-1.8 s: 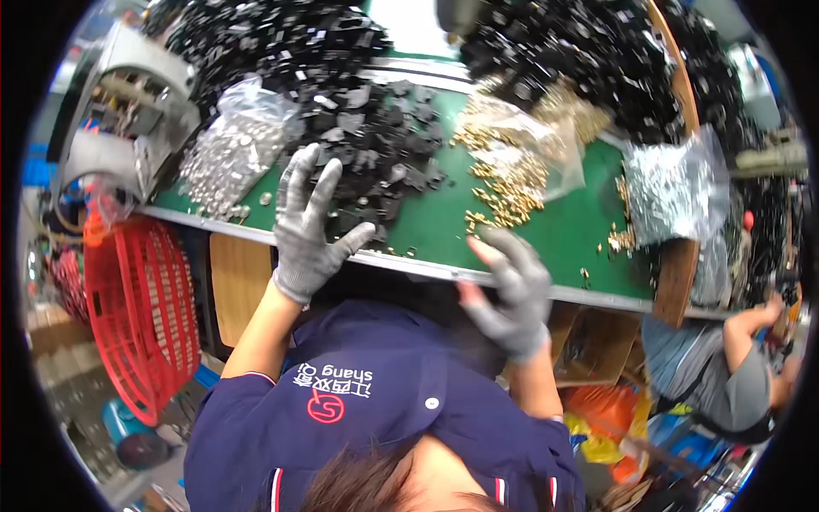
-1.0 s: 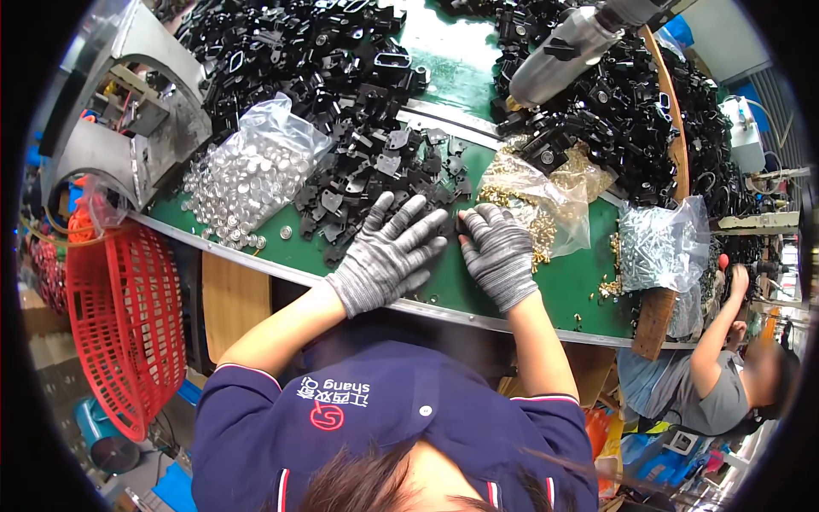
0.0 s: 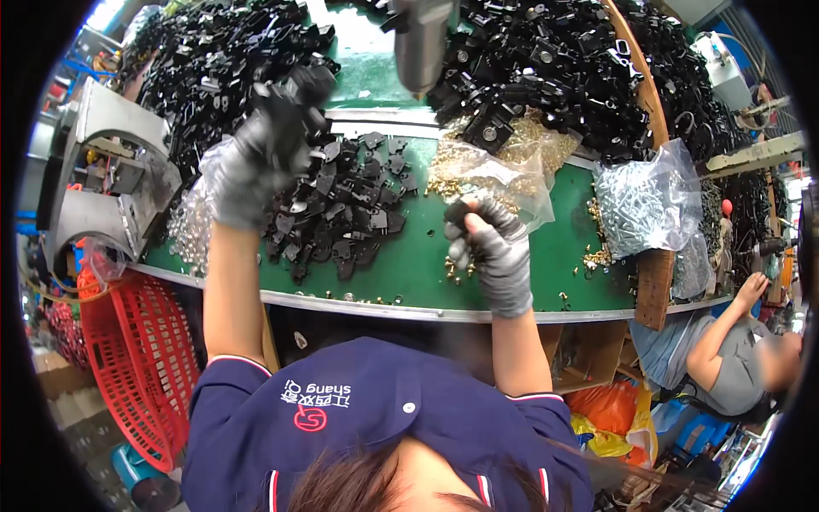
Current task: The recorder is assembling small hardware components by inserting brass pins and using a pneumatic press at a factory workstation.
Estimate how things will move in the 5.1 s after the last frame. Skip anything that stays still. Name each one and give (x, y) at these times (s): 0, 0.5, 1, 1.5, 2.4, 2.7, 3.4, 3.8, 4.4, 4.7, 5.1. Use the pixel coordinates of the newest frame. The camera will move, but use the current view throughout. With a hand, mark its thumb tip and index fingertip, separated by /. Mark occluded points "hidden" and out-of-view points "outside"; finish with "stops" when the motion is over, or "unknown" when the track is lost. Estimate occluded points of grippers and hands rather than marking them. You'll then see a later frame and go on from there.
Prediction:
black latch assembly: (292, 109) (426, 262) (422, 274) (420, 285) (416, 265) (433, 262) (429, 254) (425, 267) (446, 269) stops
small brass screw: hidden hidden hidden hidden hidden hidden hidden hidden hidden (469, 269) (451, 263)
left hand: (269, 121)/(315, 94) (406, 241)/(429, 229) (407, 255)/(419, 251) (412, 305)/(419, 253) (420, 292)/(424, 262) (419, 270)/(424, 259) (415, 266)/(422, 257) (419, 279)/(428, 270) (431, 274)/(436, 260) (438, 278)/(443, 265) (438, 276)/(444, 267)
right hand: (469, 220)/(458, 208) (474, 267)/(461, 254) (452, 297)/(442, 282) (446, 282)/(440, 262) (427, 264)/(417, 251) (452, 266)/(458, 246) (452, 259)/(453, 241) (448, 261)/(449, 251) (467, 260)/(467, 257) (473, 270)/(474, 261) (458, 262)/(454, 259)

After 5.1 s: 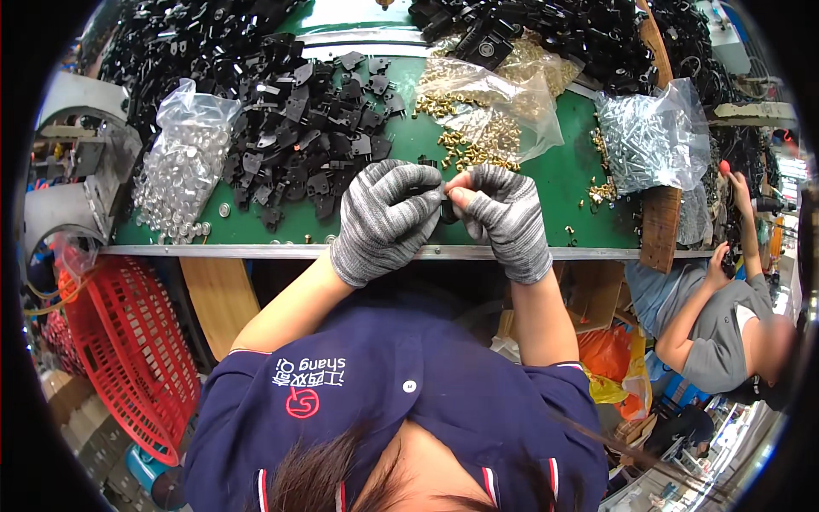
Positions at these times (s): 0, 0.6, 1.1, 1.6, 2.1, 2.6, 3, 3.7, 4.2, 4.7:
silver pneumatic screwdriver: outside outside outside (532, 9) (571, 135) (579, 137) (584, 135) (561, 124) outside outside
black latch assembly: (444, 205) (449, 207) (439, 196) (442, 211) (449, 209) (450, 210) (448, 210) (445, 215) (416, 210) outside
left hand: (433, 209)/(440, 197) (437, 209)/(441, 201) (432, 203)/(438, 199) (434, 208)/(437, 204) (436, 210)/(440, 202) (436, 211)/(439, 203) (433, 211)/(437, 203) (435, 212)/(440, 206) (377, 171)/(388, 153) (367, 143)/(386, 119)
right hand: (455, 192)/(450, 189) (460, 207)/(458, 176) outside (433, 72)/(469, 23) (476, 150)/(527, 77) (475, 150)/(524, 78) (493, 144)/(521, 79) (454, 179)/(464, 108) (424, 215)/(435, 159) outside

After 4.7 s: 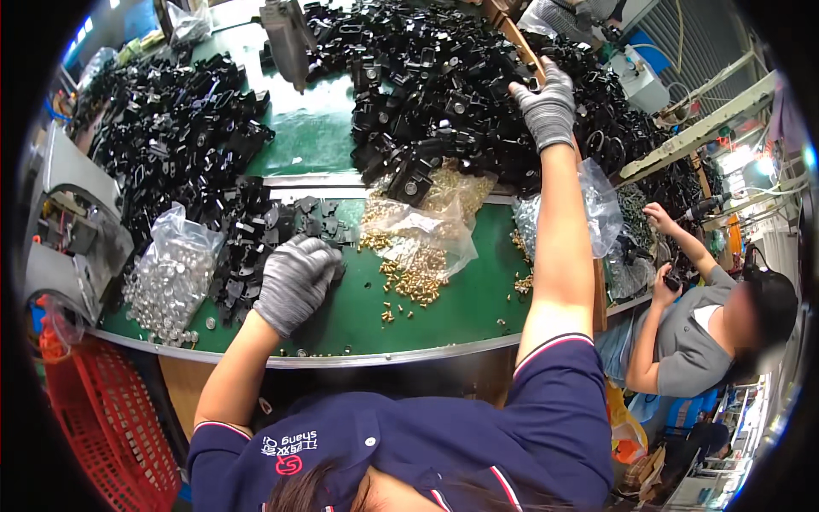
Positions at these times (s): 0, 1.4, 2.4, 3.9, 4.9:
silver pneumatic screwdriver: (288, 45) (288, 45) (288, 45) hidden (391, 130)
black latch assembly: hidden (264, 181) (369, 311) (374, 326) (369, 328)
left hand: (323, 272)/(336, 252) (280, 209)/(292, 162) (354, 339)/(362, 321) (372, 328)/(372, 317) (375, 325)/(375, 319)
right hand: (510, 82)/(532, 66) (367, 310)/(379, 295) (366, 330)/(349, 295) (384, 315)/(385, 315) (330, 134)/(365, 82)

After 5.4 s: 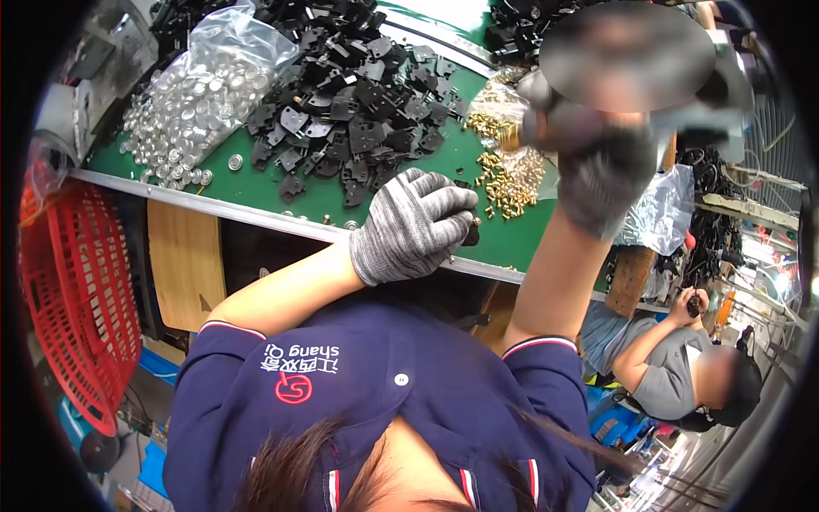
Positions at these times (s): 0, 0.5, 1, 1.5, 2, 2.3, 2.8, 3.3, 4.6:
silver pneumatic screwdriver: (608, 109) (606, 195) (599, 199) outside stops
black latch assembly: (468, 225) (473, 229) (473, 236) (455, 218) (663, 95) (665, 77) hidden hidden hidden
black latch assembly: hidden hidden hidden hidden hidden outside (441, 199) (438, 203) (471, 220)
left hand: (460, 228)/(467, 221) (458, 231)/(464, 220) (456, 234)/(464, 226) (436, 178)/(444, 164) (348, 11)/outside (325, 2)/outside (447, 227)/(462, 173) (426, 226)/(441, 174) (455, 228)/(463, 207)
right hand: (603, 89)/(602, 27) (562, 192)/(581, 129) (544, 214)/(550, 157) (480, 220)/(518, 148) (647, 101)/(669, 90) (630, 91)/(656, 79) (433, 227)/(451, 174) (456, 215)/(461, 196) (495, 217)/(486, 214)

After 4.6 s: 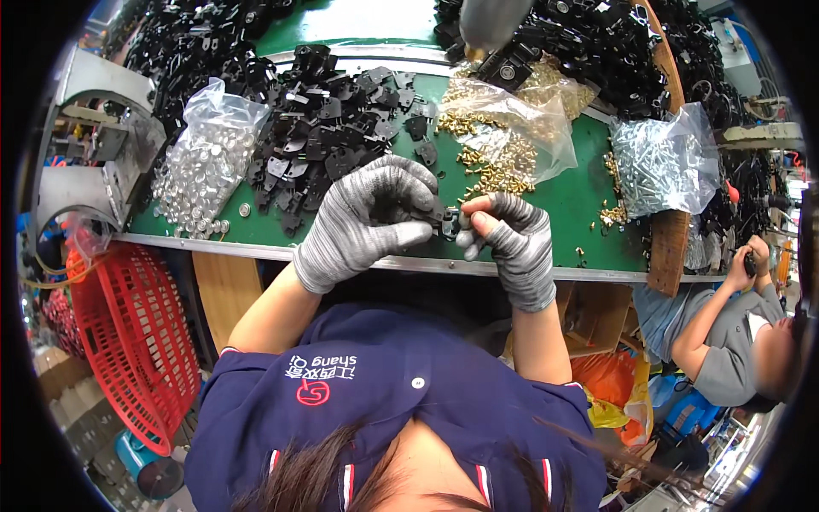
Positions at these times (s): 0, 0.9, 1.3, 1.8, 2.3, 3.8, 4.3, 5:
silver pneumatic screwdriver: (493, 19) (493, 19) (493, 19) (493, 19) (573, 112) outside stops
black latch assembly: (442, 220) (447, 222) (446, 227) (448, 227) (449, 226) (448, 200) (639, 11) hidden
black latch assembly: hidden hidden hidden hidden hidden hidden outside (364, 22)
small brass screw: (461, 204) (457, 218) (447, 214) (450, 215) (451, 214) hidden hidden hidden
left hand: (428, 231)/(429, 209) (430, 229)/(436, 214) (432, 229)/(435, 217) (436, 228)/(439, 215) (437, 226)/(439, 217) (301, 61)/(302, 40) outside (363, 78)/(379, 20)
right hand: (476, 212)/(468, 210) (463, 226)/(459, 218) (456, 207)/(451, 204) (531, 136)/(562, 91) (473, 122)/(503, 39) (459, 213)/(465, 163) (633, 28)/(642, 15) (516, 196)/(515, 165)

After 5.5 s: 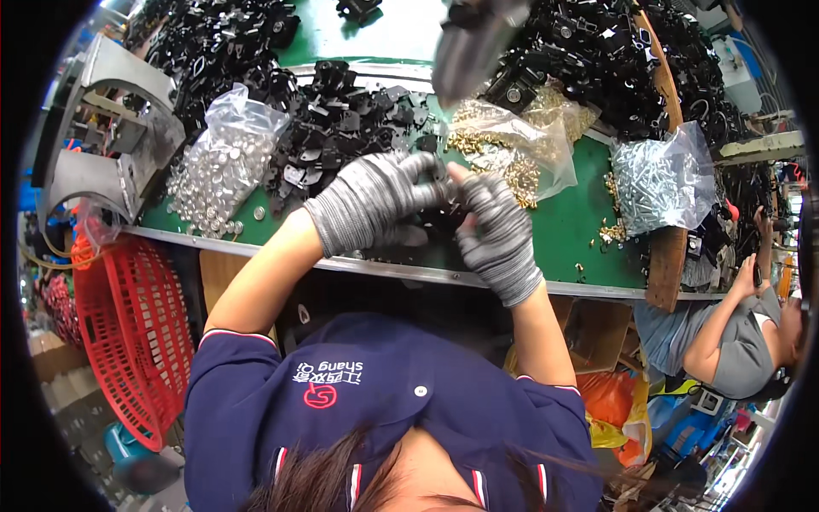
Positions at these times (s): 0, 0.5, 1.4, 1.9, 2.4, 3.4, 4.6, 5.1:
black latch assembly: (442, 215) (429, 225) (428, 220) (433, 215) (430, 229) (435, 228) (435, 236) (439, 240)
black latch assembly: (412, 211) (392, 215) (244, 138) (238, 142) stops
left hand: (418, 234)/(445, 189) (399, 245)/(406, 197) (245, 116)/(233, 87) (413, 245)/(426, 185) (399, 242)/(413, 209) (427, 235)/(427, 212) (426, 242)/(424, 231) (428, 242)/(427, 230)
right hand: (454, 233)/(445, 171) (442, 239)/(433, 177) (434, 230)/(440, 197) (438, 210)/(437, 187) (456, 228)/(433, 202) (460, 231)/(455, 210) (437, 198)/(438, 186) (444, 225)/(442, 227)

